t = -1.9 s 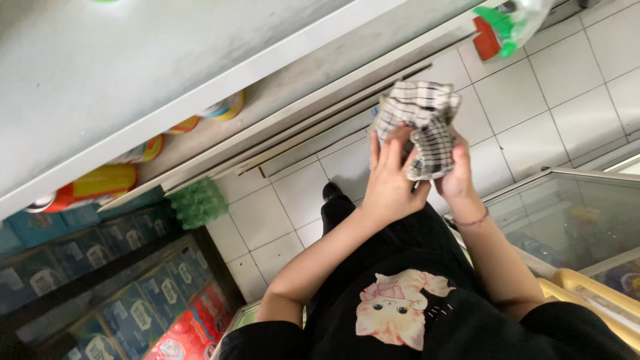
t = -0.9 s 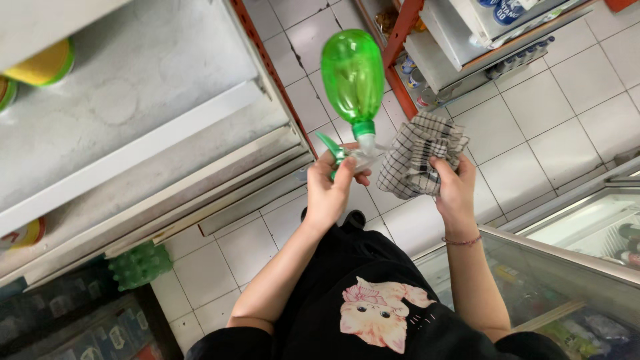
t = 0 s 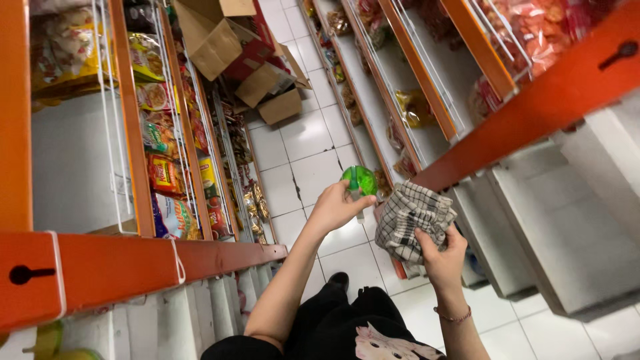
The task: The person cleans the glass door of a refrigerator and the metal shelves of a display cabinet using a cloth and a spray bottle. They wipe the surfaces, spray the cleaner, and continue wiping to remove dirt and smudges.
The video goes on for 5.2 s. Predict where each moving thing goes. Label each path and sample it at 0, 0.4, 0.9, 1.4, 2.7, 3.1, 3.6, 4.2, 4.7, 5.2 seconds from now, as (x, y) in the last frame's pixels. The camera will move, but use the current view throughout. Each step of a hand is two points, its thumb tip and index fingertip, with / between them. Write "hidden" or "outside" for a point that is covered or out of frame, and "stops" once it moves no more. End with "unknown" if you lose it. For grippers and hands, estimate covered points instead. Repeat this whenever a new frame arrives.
green spray bottle: (359, 184) (315, 119) (247, 72) (176, 9) (153, 2) outside outside outside outside outside
black and white checked cloth: (413, 220) (364, 78) (251, 7) outside outside outside outside outside stops
left hand: (374, 201)/(358, 197) (339, 136)/(326, 130) (265, 82)/(257, 86) (202, 28)/(194, 31) (178, 11)/(176, 23) outside/(164, 2) outside outside outside outside
right hand: (419, 230)/(422, 216) (369, 87)/(368, 72) (265, 17)/outside outside outside outside outside outside outside outside

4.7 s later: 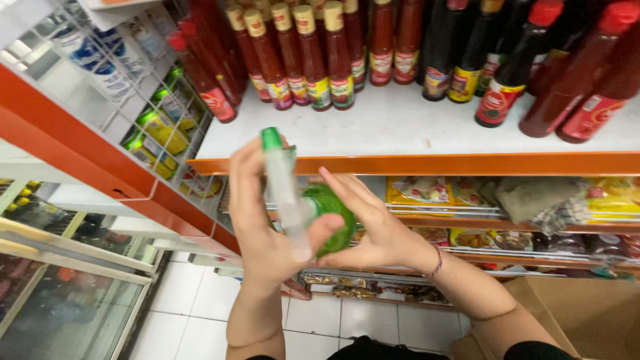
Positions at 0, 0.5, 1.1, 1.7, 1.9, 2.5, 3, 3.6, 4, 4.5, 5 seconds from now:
green spray bottle: (320, 215) (206, 150) (258, 135) (485, 136) (583, 141) outside outside outside outside outside (631, 283)
left hand: (349, 216)/(284, 147) (175, 48)/(167, 65) (262, 34)/(239, 40) (601, 15)/(525, 29) outside outside outside outside outside outside outside
right hand: (325, 263)/(323, 173) (209, 186)/(213, 99) (256, 167)/(277, 88) (452, 166)/(495, 86) (530, 166)/(594, 85) outside outside outside outside outside (587, 302)/(630, 254)

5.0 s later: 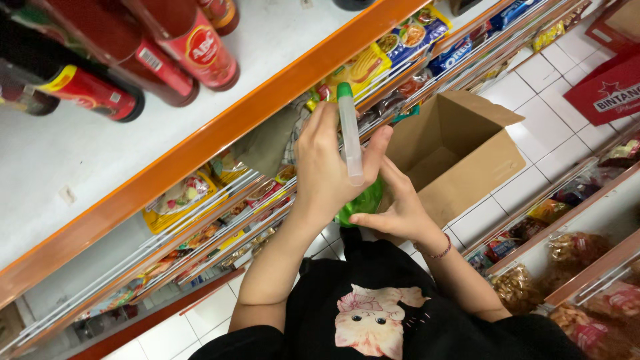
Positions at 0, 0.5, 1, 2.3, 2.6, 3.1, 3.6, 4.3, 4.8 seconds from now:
green spray bottle: (359, 197) (248, 278) outside outside outside (74, 286) (96, 264) (85, 273) (85, 273)
olive green cloth: (265, 146) (265, 146) (265, 146) (265, 146) (265, 146) (265, 146) (265, 146) (265, 146) (300, 217)
left hand: (387, 129)/(355, 115) (248, 215)/(219, 207) (97, 320)/(70, 320) outside outside (88, 336)/(73, 325) (135, 296)/(135, 284) (281, 184)/(256, 153) (266, 233)/(271, 225)
right hand: (350, 221)/(362, 150) (268, 290)/(258, 216) outside/(149, 299) outside (133, 348)/(63, 357) (167, 298)/(142, 286) (195, 280)/(178, 267) (300, 187)/(299, 157) (309, 208)/(307, 170)

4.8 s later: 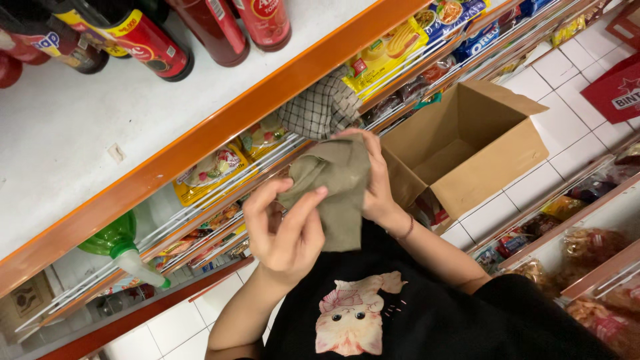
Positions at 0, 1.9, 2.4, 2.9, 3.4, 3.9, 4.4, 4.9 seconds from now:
olive green cloth: (332, 188) hidden hidden hidden outside outside outside outside
right hand: (339, 181)/(337, 144) outside outside unknown

